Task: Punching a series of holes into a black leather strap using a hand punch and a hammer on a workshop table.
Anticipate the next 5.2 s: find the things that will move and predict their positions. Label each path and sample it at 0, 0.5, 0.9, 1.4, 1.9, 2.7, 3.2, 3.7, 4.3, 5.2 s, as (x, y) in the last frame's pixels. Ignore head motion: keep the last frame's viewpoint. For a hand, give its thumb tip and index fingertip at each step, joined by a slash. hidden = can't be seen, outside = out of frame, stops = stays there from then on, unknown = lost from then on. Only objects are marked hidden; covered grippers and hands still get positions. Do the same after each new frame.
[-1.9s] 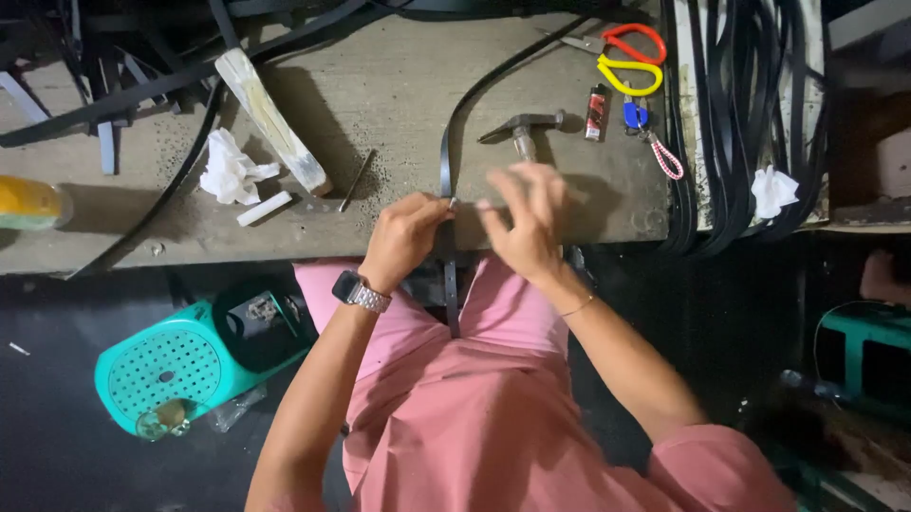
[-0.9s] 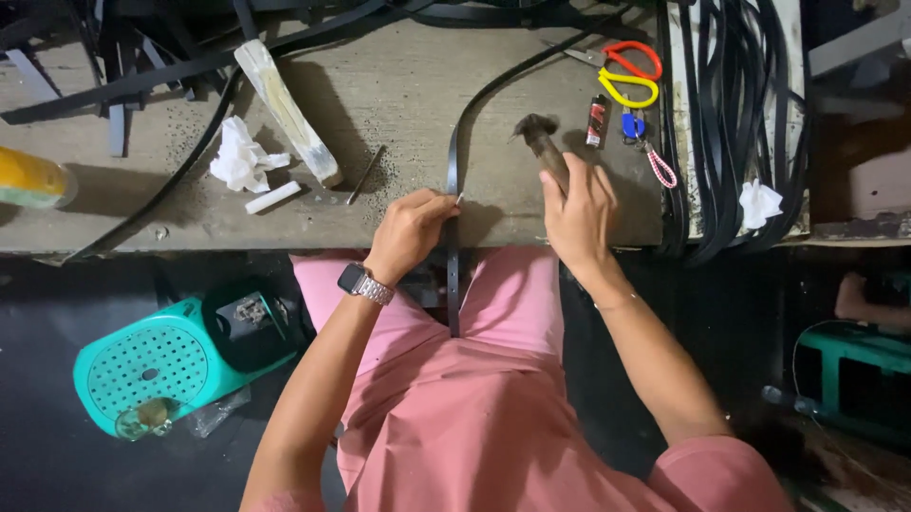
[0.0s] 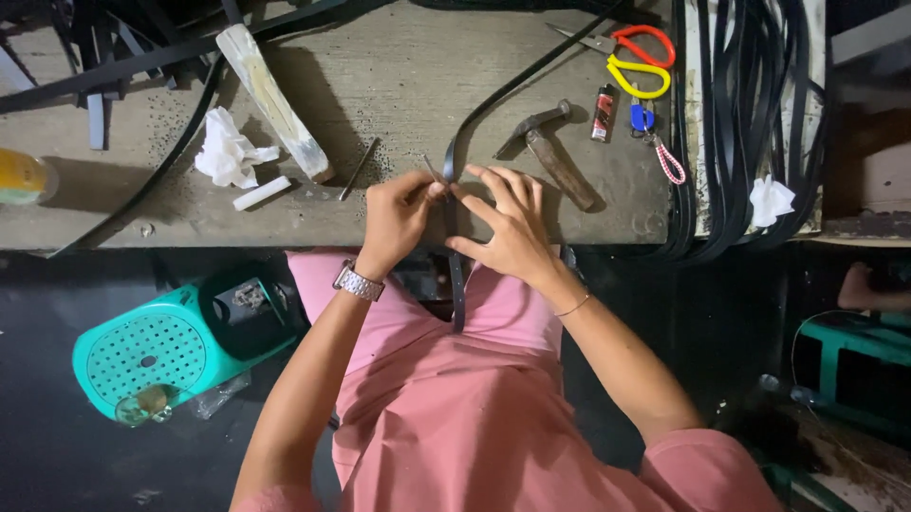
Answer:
wooden-handled hammer: (548, 154) (548, 154) (548, 154) (548, 154) (548, 188) (548, 151) stops
thin metal hole punch: (433, 172) (439, 176) (440, 176) (449, 187) (457, 198) (457, 193) (448, 231) (439, 269) (422, 264) (456, 280)
left hand: (442, 183)/(443, 187) (447, 189)/(448, 189) (446, 188)/(449, 190) (448, 196)/(452, 199) (443, 200)/(454, 204) (446, 200)/(452, 203) (391, 159)/(409, 161) (445, 288)/(454, 291) (435, 278)/(440, 272) (462, 296)/(463, 296)
right hand: (446, 242)/(450, 190) (446, 243)/(449, 187) (450, 243)/(450, 188) (465, 211)/(478, 173) (541, 217)/(554, 208) (545, 175)/(561, 148) (451, 220)/(454, 182) (454, 212)/(463, 173) (482, 246)/(458, 246) (435, 184)/(435, 169)

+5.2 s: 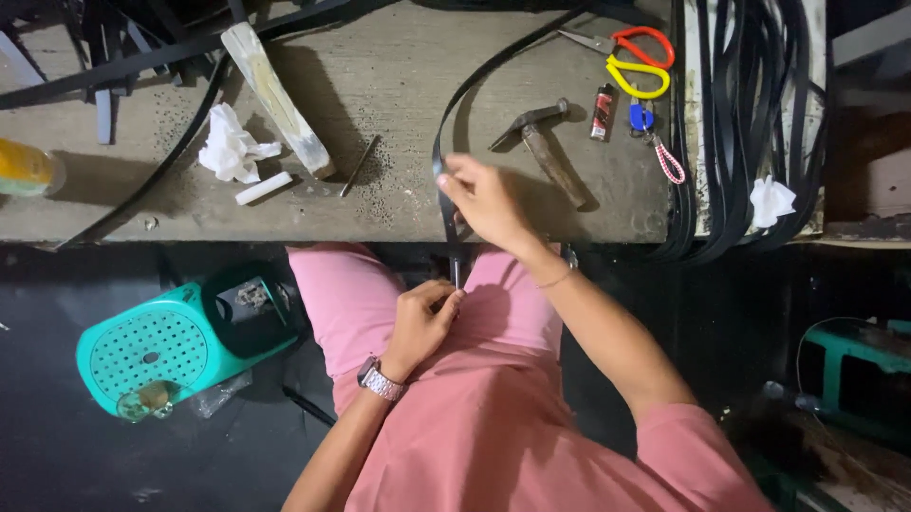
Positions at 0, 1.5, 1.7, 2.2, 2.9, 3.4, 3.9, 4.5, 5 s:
wooden-handled hammer: (542, 149) (542, 149) (542, 149) (542, 149) (550, 149) (490, 203) (527, 214) (531, 144) (536, 144)
thin metal hole punch: (457, 277) (431, 180) (431, 179) (441, 188) (445, 191) (448, 194) (451, 197) (447, 189) (414, 164)
left hand: (462, 294)/(464, 294) (439, 190)/(440, 188) (440, 190)/(441, 188) (438, 198)/(447, 197) (435, 200)/(447, 202) (436, 202)/(444, 208) (435, 203)/(445, 209) (443, 198)/(444, 205) (430, 173)/(437, 177)
right hand: (438, 181)/(438, 167) (440, 240)/(443, 187) (441, 240)/(443, 187) (442, 240)/(445, 189) (553, 169)/(561, 158) (504, 231)/(511, 208) (543, 250)/(546, 218) (528, 175)/(545, 146) (445, 225)/(445, 182)

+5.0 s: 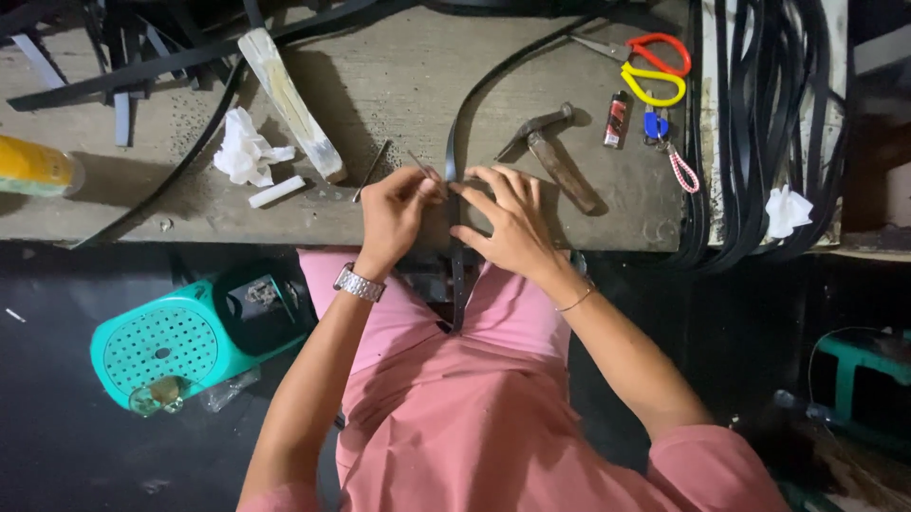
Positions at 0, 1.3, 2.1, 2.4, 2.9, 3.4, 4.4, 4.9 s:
wooden-handled hammer: (549, 155) (549, 155) (497, 185) (495, 191) (541, 165) (550, 160) stops
thin metal hole punch: (423, 169) (448, 187) hidden hidden (456, 186) (446, 211) (423, 264) (446, 261)
left hand: (438, 179)/(445, 183) (444, 192)/(453, 193) (443, 193)/(453, 199) (443, 193)/(451, 203) (451, 194)/(455, 199) (446, 182)/(450, 182) (430, 283)/(443, 282) (444, 279)/(449, 277)
right hand: (453, 230)/(453, 188) (521, 182)/(556, 146) (514, 218)/(530, 212) (510, 227)/(528, 217) (544, 198)/(559, 185) (452, 221)/(469, 185) (460, 220)/(470, 182) (477, 217)/(474, 196)

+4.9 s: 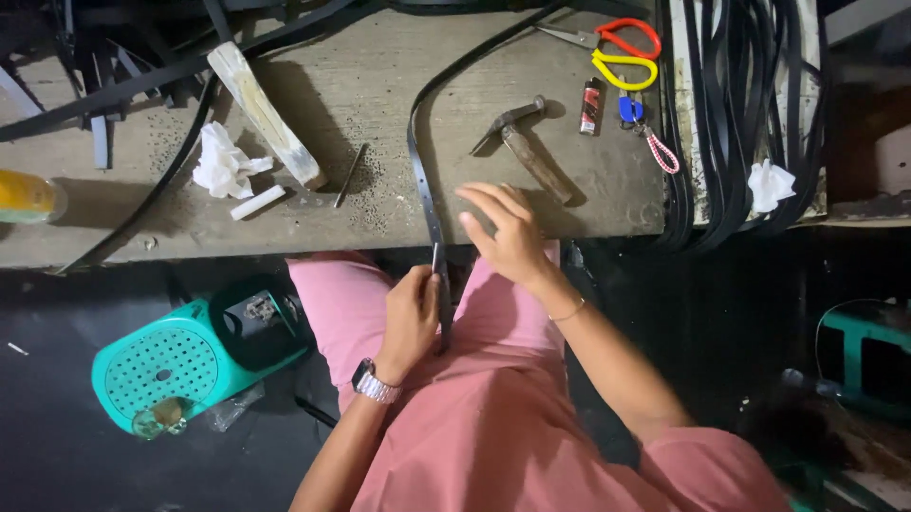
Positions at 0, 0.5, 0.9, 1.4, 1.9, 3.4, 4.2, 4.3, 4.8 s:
wooden-handled hammer: (524, 151) (524, 151) (524, 151) (524, 151) (524, 151) (486, 178) (524, 145) (519, 147) (525, 139)
black leather strap: (416, 159) (441, 152) (435, 149) (432, 142) (431, 143) (438, 135) stops
thin metal hole punch: (434, 260) (447, 283) (394, 217) (417, 156) (417, 156) hidden (444, 172) (442, 173) (439, 166)
left hand: (433, 278)/(438, 276) (439, 300)/(442, 303) (408, 224)/(410, 217) (423, 166)/(428, 167) (425, 164)/(430, 164) (436, 183)/(433, 185) (434, 183)/(436, 184) stops
right hand: (460, 214)/(455, 193) (432, 226)/(443, 169) (436, 241)/(437, 169) (435, 238)/(436, 169) (437, 239)/(436, 168) (489, 209)/(499, 211) (534, 183)/(524, 186) (532, 184)/(519, 185) (521, 163)/(540, 148)

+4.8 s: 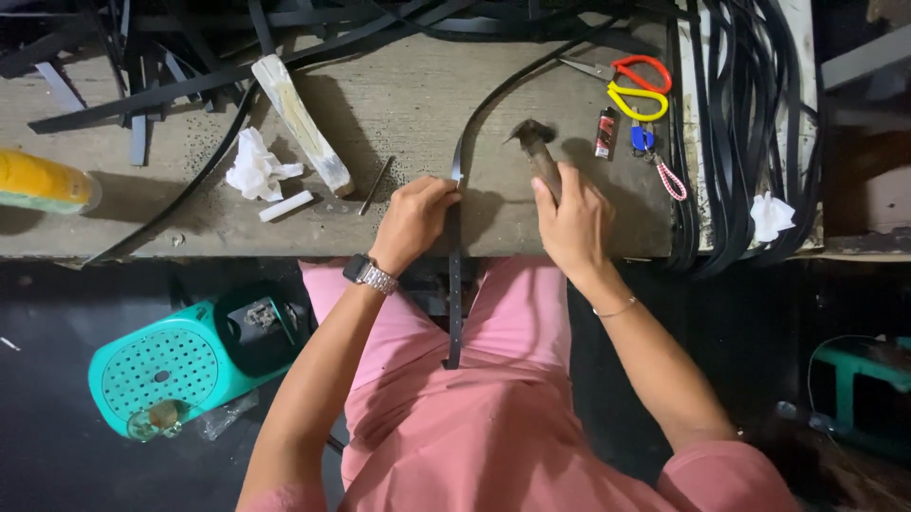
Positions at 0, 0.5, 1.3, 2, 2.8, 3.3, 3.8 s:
wooden-handled hammer: (542, 159) (534, 176) stops
black leather strap: (458, 154) (459, 156) (449, 159) (458, 161) (457, 158) (432, 159) (432, 159)
thin metal hole punch: (458, 181) (419, 152) (429, 263) (419, 266) (414, 267) (407, 249) (387, 217)
left hand: (454, 193)/(457, 192) (421, 157)/(430, 165) (434, 282)/(440, 301) (415, 268)/(429, 259) (403, 265)/(426, 262) (413, 272)/(420, 263) (347, 247)/(338, 226)
right hand: (537, 182)/(556, 169) (451, 224)/(478, 171) (453, 277)/(437, 279) (484, 205)/(481, 197) (485, 209)/(483, 192) (390, 256)/(385, 258) (417, 205)/(402, 199)

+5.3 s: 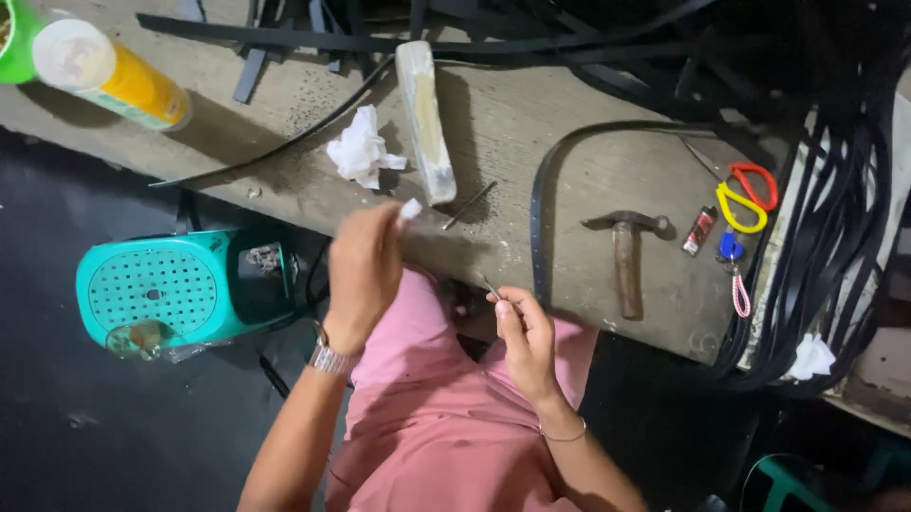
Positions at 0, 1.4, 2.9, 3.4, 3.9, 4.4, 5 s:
thin metal hole punch: (492, 289) (538, 329) (537, 329) (539, 330) (543, 334) (568, 302) (594, 269)
small white wax stick: (407, 213) (524, 314) (529, 318) (532, 320) (492, 287) (382, 183) (363, 189)
left hand: (400, 219)/(401, 212) (513, 328)/(532, 300) (518, 334)/(536, 305) (522, 335)/(539, 308) (485, 300)/(501, 274) (369, 189)/(385, 173) (528, 322)/(522, 318)
right hand: (504, 304)/(489, 297) (557, 335)/(547, 334) (543, 329)/(546, 331) (549, 329)/(544, 333) (557, 333)/(538, 344) (560, 343)/(549, 333) (591, 267)/(596, 265)

